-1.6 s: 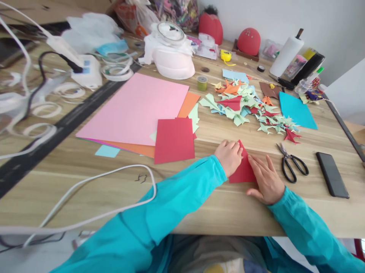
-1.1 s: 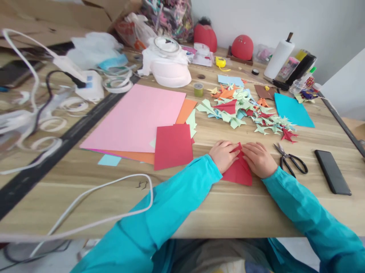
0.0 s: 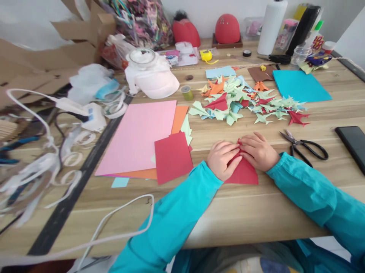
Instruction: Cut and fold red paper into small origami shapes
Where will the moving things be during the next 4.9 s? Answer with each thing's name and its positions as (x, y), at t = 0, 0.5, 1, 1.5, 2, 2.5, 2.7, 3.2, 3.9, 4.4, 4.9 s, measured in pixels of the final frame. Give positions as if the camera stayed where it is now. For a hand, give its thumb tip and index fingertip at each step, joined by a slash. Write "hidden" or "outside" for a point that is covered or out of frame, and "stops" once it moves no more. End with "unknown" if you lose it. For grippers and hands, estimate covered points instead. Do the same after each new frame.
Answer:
right hand: (242, 153)/(239, 149) (244, 149)/(238, 142) stops

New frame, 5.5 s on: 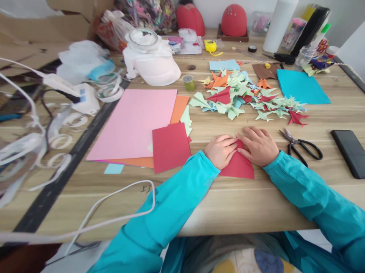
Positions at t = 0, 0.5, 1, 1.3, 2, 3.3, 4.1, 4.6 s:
red folded paper: (238, 164) (238, 164) (240, 163) (238, 161) (239, 162) (247, 168) (243, 176) (239, 183)
left hand: (237, 151)/(239, 147) (237, 149)/(238, 146) (232, 159)/(233, 156) (223, 179)/(226, 174) (239, 148)/(236, 142) (250, 152)/(245, 161) (245, 148)/(248, 153) (245, 150)/(244, 158)
right hand: (239, 149)/(237, 135) (239, 149)/(237, 135) (238, 149)/(238, 136) (238, 149)/(237, 136) (240, 147)/(237, 135) (251, 133)/(245, 142) (243, 140)/(237, 143) (242, 143)/(247, 153)

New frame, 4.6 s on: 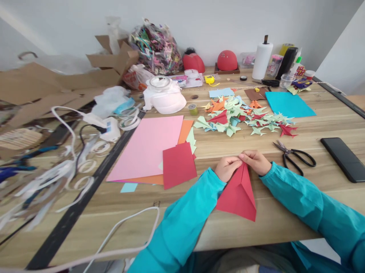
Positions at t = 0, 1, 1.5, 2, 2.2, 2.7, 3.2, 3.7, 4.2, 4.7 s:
red folded paper: (240, 193) (239, 188) (251, 169) (253, 172) (237, 188) (237, 180) (216, 155) (220, 139) (214, 140) (218, 139)
left hand: (242, 161)/(243, 169) (242, 164)/(235, 172) (237, 164)/(231, 170) (232, 157)/(231, 167) (244, 162)/(242, 166) (239, 159)/(239, 160) (242, 155)/(241, 162) (240, 152)/(239, 157) (235, 148)/(233, 151) (237, 150)/(236, 156)
right hand: (239, 156)/(245, 164) (242, 151)/(248, 161) (254, 136)/(260, 150) (255, 137)/(259, 151) (241, 154)/(249, 163) (246, 150)/(247, 155) (243, 148)/(245, 156) (239, 160)/(239, 167) stops

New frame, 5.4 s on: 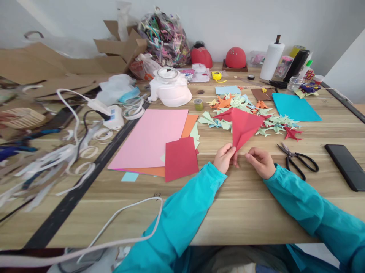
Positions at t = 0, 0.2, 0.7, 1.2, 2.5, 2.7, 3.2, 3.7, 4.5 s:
red folded paper: (244, 127) (256, 145) (235, 159) (240, 185) (236, 160) (234, 151) (258, 142) (261, 142) (267, 138)
left hand: (239, 147)/(236, 153) (242, 151)/(242, 154) (236, 146)/(229, 157) (245, 154)/(237, 162) (221, 136)/(217, 146) (216, 133)/(214, 142) (241, 148)/(235, 150) (249, 160)/(251, 166) (245, 158)/(248, 161)
right hand: (246, 155)/(249, 162) (248, 158)/(246, 156) (242, 164)/(237, 160) (241, 161)/(242, 169) (254, 155)/(256, 162) (256, 151)/(256, 156) (247, 152)/(243, 152) (245, 153)/(242, 153) (254, 143)/(251, 146)

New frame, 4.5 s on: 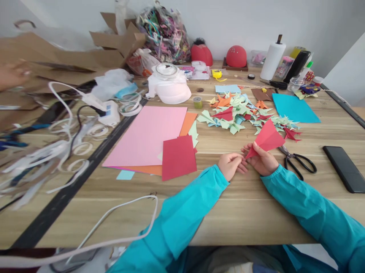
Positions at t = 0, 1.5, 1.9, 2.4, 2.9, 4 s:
red folded paper: (267, 139) (260, 138) (250, 137) (244, 137) (246, 141) (242, 150)
left hand: (244, 158)/(246, 161) (237, 145)/(234, 148) (224, 137)/(222, 140) (233, 142)/(231, 146) (232, 150)/(234, 146) (237, 158)/(239, 158)
right hand: (253, 143)/(250, 146) (252, 144)/(251, 145) (249, 147)/(247, 147) (251, 147)/(249, 147) (253, 151)/(267, 135) (249, 159)/(245, 158)

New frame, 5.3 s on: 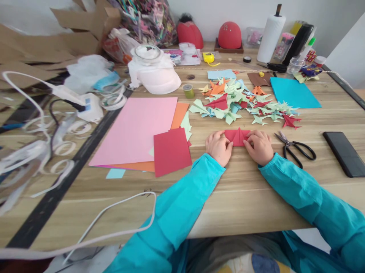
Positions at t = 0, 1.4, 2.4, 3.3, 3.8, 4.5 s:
left hand: (232, 143)/(230, 146) (231, 144)/(230, 147) (230, 144)/(229, 145) (242, 151)/(243, 146) (245, 155)/(244, 146) (245, 157)/(242, 145)
right hand: (244, 141)/(248, 146) (243, 142)/(248, 146) (244, 142)/(246, 143) (243, 142)/(241, 142) (243, 144)/(245, 135) (243, 150)/(241, 150)

